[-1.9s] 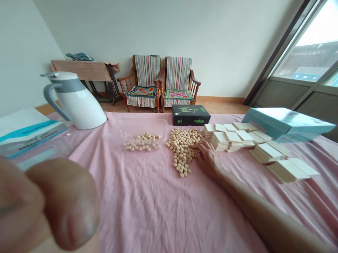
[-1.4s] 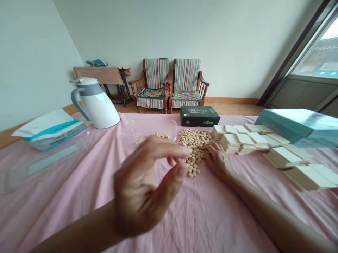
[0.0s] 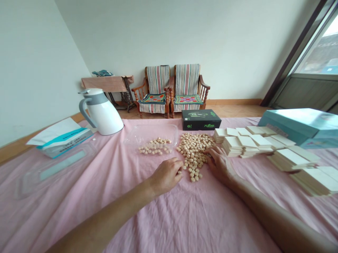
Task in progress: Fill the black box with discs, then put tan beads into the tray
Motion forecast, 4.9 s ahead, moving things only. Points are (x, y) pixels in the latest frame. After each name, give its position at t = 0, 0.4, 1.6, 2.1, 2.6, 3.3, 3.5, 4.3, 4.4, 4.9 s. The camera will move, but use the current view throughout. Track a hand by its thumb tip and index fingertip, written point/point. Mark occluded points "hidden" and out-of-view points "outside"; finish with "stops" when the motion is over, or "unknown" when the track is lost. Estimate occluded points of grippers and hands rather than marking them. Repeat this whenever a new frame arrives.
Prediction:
tan wooden bead: (180, 171) (161, 134) hidden hidden hidden hidden hidden hidden hidden hidden
tan wooden bead: hidden hidden hidden hidden hidden (186, 156) (164, 138) hidden hidden hidden
left hand: (180, 173)/(182, 176) (168, 136)/(169, 133) (169, 143)/(172, 140) (187, 168)/(187, 168) (169, 142)/(172, 138) (182, 159)/(185, 160) (166, 140)/(168, 138) (191, 174)/(191, 176) (188, 168)/(190, 171) (186, 163)/(184, 164)

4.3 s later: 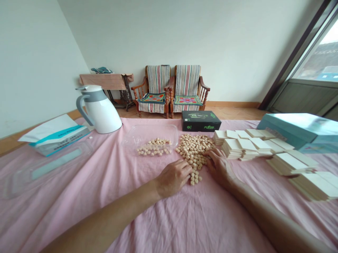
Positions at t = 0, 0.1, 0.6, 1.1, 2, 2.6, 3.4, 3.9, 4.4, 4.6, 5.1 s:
tan wooden bead: hidden hidden hidden hidden (188, 170) (163, 140) hidden hidden hidden hidden hidden
tan wooden bead: hidden hidden hidden hidden hidden hidden (187, 169) (171, 143) hidden hidden hidden
tan wooden bead: hidden hidden hidden hidden hidden hidden hidden hidden hidden (188, 166) (159, 134)
left hand: (191, 176)/(190, 178) (188, 170)/(189, 173) (186, 165)/(184, 165) (190, 174)/(191, 175) (188, 172)/(190, 171) (166, 142)/(169, 139) (185, 170)/(188, 170) (172, 146)/(174, 143) (191, 173)/(195, 174) (189, 173)/(193, 176) (160, 137)/(165, 134)

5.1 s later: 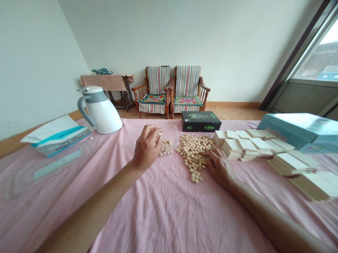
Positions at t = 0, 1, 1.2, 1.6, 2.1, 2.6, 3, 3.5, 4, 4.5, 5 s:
tan wooden bead: hidden hidden hidden hidden hidden (190, 176) (190, 179) (177, 148) hidden hidden hidden
left hand: (161, 137)/(165, 134) (176, 149)/(179, 149) (163, 138)/(166, 138) (165, 141)/(167, 142) (195, 181)/(198, 171) (192, 180)/(192, 178) (190, 180)/(190, 182) (176, 150)/(179, 147) (191, 172)/(190, 174) (176, 152)/(180, 148) (190, 170)/(190, 173)

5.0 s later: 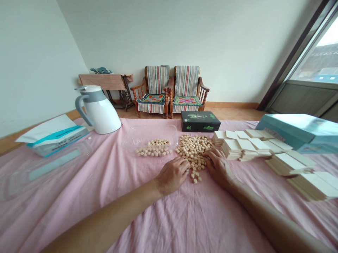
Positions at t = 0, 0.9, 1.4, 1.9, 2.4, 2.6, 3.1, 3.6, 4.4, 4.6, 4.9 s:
tan wooden bead: hidden hidden (184, 163) (175, 143) hidden hidden hidden hidden hidden hidden hidden
left hand: (189, 171)/(189, 173) (183, 167)/(186, 165) (184, 166)/(186, 164) (173, 147)/(175, 145) (186, 168)/(196, 164) (189, 171)/(195, 171) (179, 153)/(183, 152) (185, 169)/(193, 166) (184, 166)/(188, 165) (189, 174)/(191, 173) (187, 172)/(191, 170)

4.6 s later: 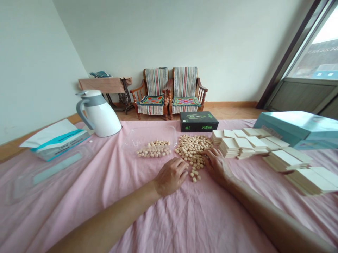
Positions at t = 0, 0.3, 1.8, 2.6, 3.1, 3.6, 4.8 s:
tan wooden bead: hidden hidden hidden hidden (183, 136) (180, 127) hidden
left hand: (188, 173)/(190, 172) (186, 172)/(190, 169) (160, 152)/(165, 147) (151, 151)/(158, 146) stops
right hand: (205, 157)/(201, 155) (204, 158)/(200, 157) (196, 144)/(191, 143) (184, 140)/(182, 142) (185, 137)/(183, 137) (182, 128)/(178, 128) (166, 134)/(163, 130)

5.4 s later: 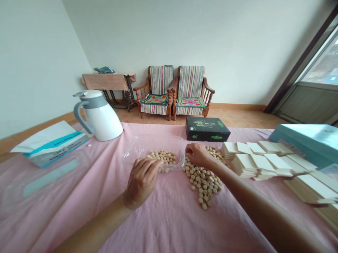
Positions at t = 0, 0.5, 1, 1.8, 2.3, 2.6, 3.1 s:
tan wooden bead: hidden hidden hidden (192, 162) (173, 150) hidden hidden
left hand: (157, 168)/(163, 163) (156, 169)/(164, 163) (154, 166)/(156, 159) stops
right hand: (191, 154)/(188, 154) (189, 146)/(186, 146) (192, 160)/(188, 160) (197, 161)/(193, 162) (188, 147)/(184, 143) (190, 162)/(188, 163) (192, 156)/(190, 156)

